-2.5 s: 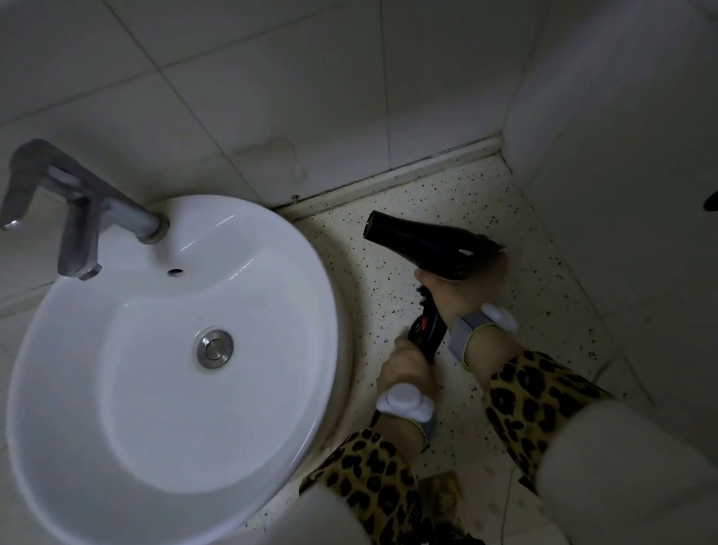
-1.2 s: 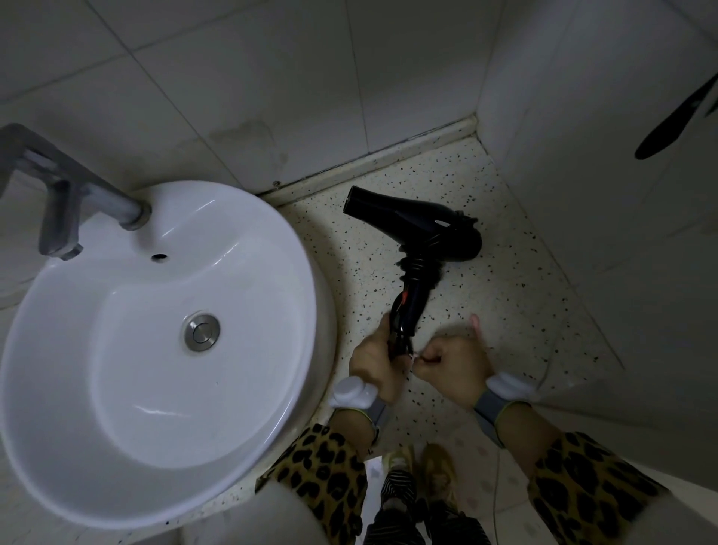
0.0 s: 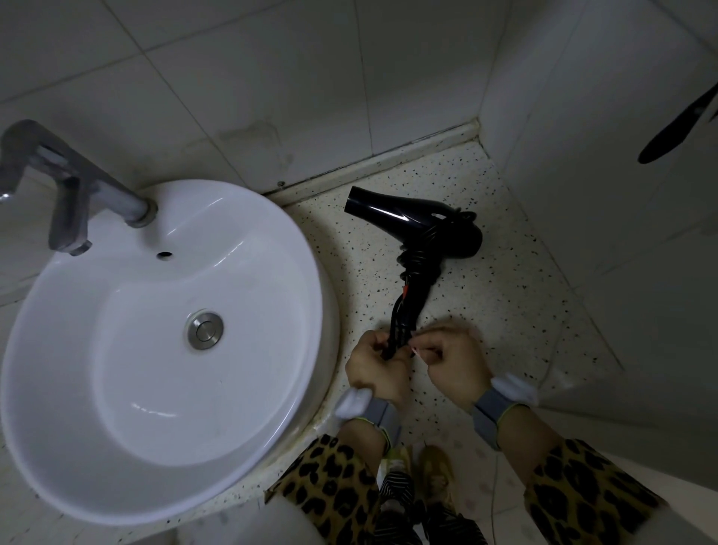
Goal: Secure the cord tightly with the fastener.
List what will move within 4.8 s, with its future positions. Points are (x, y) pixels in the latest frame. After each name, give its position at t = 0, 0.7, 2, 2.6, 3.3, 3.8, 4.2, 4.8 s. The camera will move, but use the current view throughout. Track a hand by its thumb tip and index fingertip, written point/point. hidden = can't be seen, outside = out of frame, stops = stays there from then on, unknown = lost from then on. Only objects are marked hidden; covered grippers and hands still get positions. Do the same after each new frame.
pink cable tie: (413, 349) (412, 346) (414, 342) (407, 341) (418, 352) (425, 359) (408, 350) (396, 331)
right hand: (426, 349)/(413, 342) (412, 337)/(415, 329) (423, 348)/(420, 342) (411, 340)/(408, 340) unknown

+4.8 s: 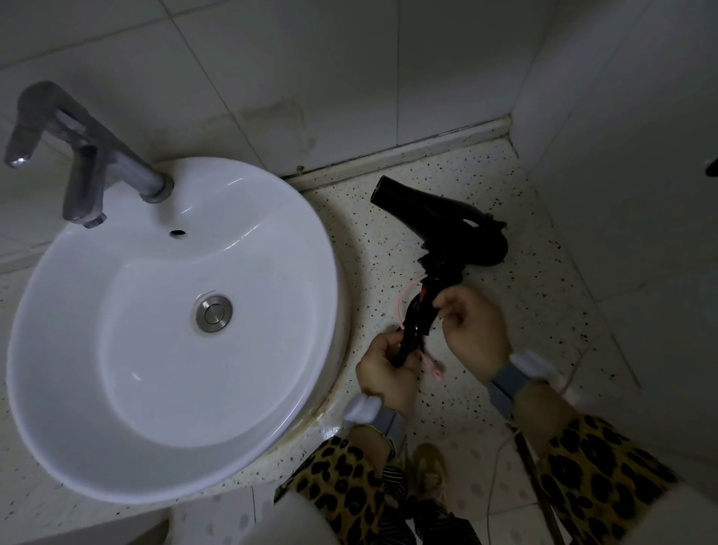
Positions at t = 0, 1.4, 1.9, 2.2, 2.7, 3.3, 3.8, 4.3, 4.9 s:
pink cable tie: (408, 331) (395, 310) (395, 305) (406, 327) (426, 327) (422, 337) stops
left hand: (412, 355)/(410, 334) (405, 315)/(404, 312) (397, 306)/(403, 310) (405, 322)/(412, 314) (412, 327)/(419, 330) (411, 336)/(415, 340) (415, 330)/(406, 324) (408, 327)/(409, 329) (413, 327)/(411, 329)
right hand: (450, 317)/(434, 305) (418, 332)/(411, 333) (422, 336)/(414, 331) (421, 343)/(412, 338) (427, 344)/(427, 326) (433, 342)/(432, 332) (437, 340)/(432, 328) (435, 342)/(434, 333) (430, 339)/(430, 330)

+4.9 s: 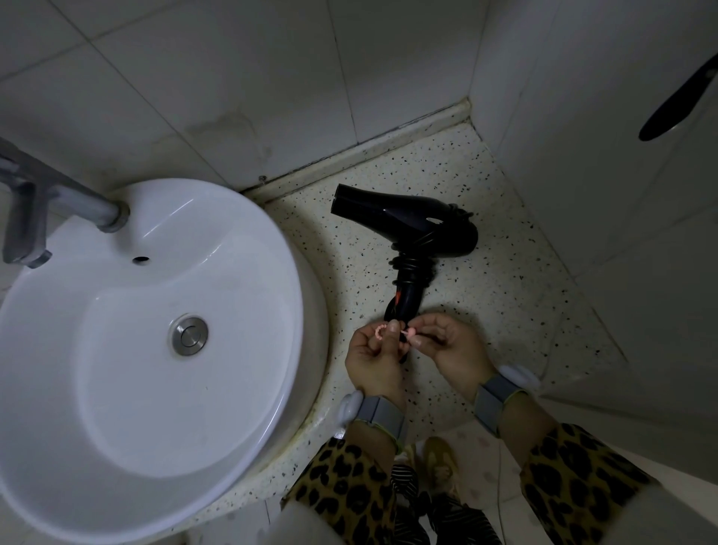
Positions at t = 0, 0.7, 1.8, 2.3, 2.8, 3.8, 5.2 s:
pink cable tie: (398, 334) (399, 333) (400, 334) (398, 333) (399, 334) (402, 337) (421, 334)
left hand: (390, 325)/(389, 328) (394, 325)/(389, 329) (392, 325)/(388, 329) (399, 326)/(398, 330) (401, 330)/(398, 336) (411, 338)/(412, 332) (408, 335)/(412, 332)
right hand: (409, 336)/(408, 326) (411, 336)/(410, 325) (410, 338)/(408, 329) (407, 336)/(403, 322) (409, 336)/(407, 322) (419, 334)/(420, 319) (439, 329)/(433, 334)

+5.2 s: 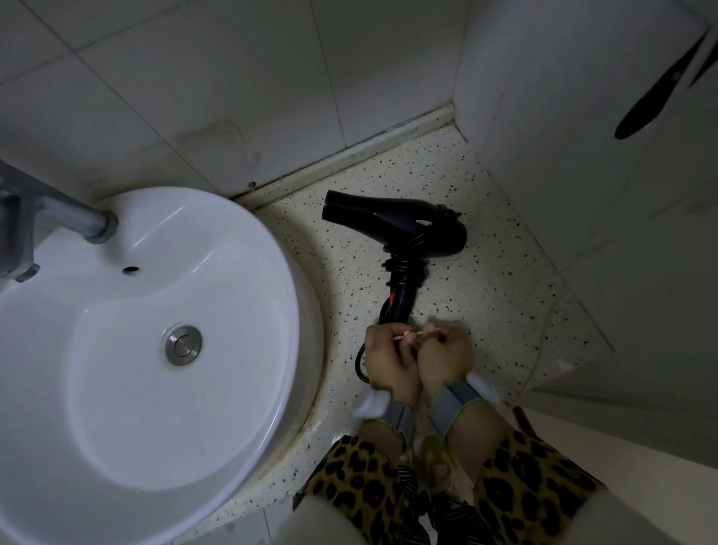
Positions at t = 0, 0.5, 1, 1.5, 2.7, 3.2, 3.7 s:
black hair dryer with cord: (405, 242) (405, 241) (403, 243) (406, 242) (400, 231) (394, 221) (394, 221)
pink cable tie: (415, 334) (425, 332) (419, 334) (423, 337) (402, 327) (424, 309) (423, 313)
left hand: (403, 334)/(407, 331) (406, 337)/(410, 334) (407, 333)/(413, 329) (405, 341)/(406, 333) (405, 319)/(392, 290) (438, 333)/(415, 310) (420, 333)/(407, 297)
right hand: (433, 328)/(427, 333) (462, 324)/(447, 328) (412, 326)/(409, 337) (442, 321)/(427, 340) (392, 285)/(400, 285) (399, 269)/(409, 266) (424, 274)/(433, 248)

